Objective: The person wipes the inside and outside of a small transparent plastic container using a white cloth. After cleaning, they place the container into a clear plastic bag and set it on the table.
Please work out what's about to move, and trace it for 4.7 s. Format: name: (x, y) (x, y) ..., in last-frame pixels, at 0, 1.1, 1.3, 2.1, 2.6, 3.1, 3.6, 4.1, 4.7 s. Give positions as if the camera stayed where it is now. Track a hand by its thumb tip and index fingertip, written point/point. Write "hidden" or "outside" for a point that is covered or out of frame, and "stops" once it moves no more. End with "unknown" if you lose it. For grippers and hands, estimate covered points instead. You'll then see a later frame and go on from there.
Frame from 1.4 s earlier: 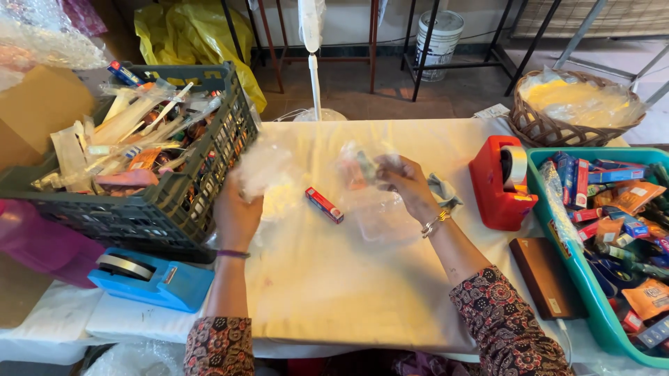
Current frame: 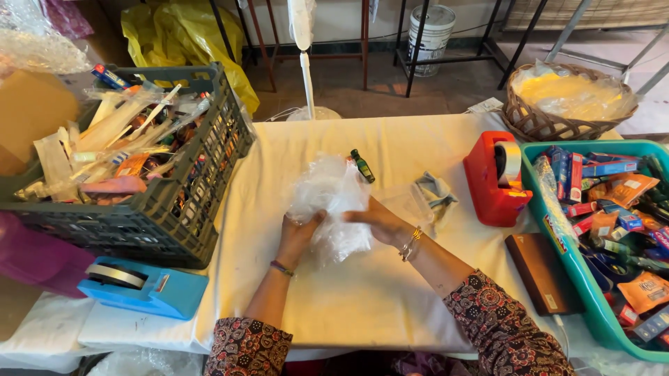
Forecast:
bunch of clear plastic bags: (330, 207) (345, 185) (340, 183) (348, 170) (345, 195) (280, 132) (386, 135) (353, 105) (396, 148)
left hand: (323, 215)/(320, 206) (332, 193)/(333, 184) (278, 124)/(270, 118) (352, 195)/(351, 187) (344, 209)/(289, 154) (282, 153)/(274, 135) (378, 136)/(372, 134) (346, 123)/(337, 103) (338, 135)/(352, 120)
right hand: (346, 217)/(336, 183) (354, 190)/(358, 164) (354, 190)/(362, 163) (372, 177)/(364, 174) (374, 202)/(379, 169) (420, 136)/(426, 111) (418, 154)/(423, 132) (416, 157)/(422, 157) (435, 89)/(432, 80)

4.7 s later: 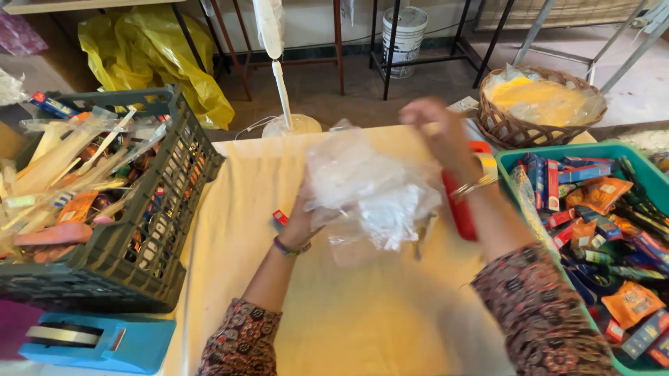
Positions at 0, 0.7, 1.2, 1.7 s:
bunch of clear plastic bags: (371, 190) (371, 234) (374, 230) (367, 226)
left hand: (307, 182)/(324, 161) (353, 251)/(317, 162) (355, 247)/(328, 172) (350, 242)/(316, 167)
right hand: (408, 123)/(405, 113) (531, 88)/(533, 86) (518, 118)/(530, 94) (525, 94)/(530, 95)

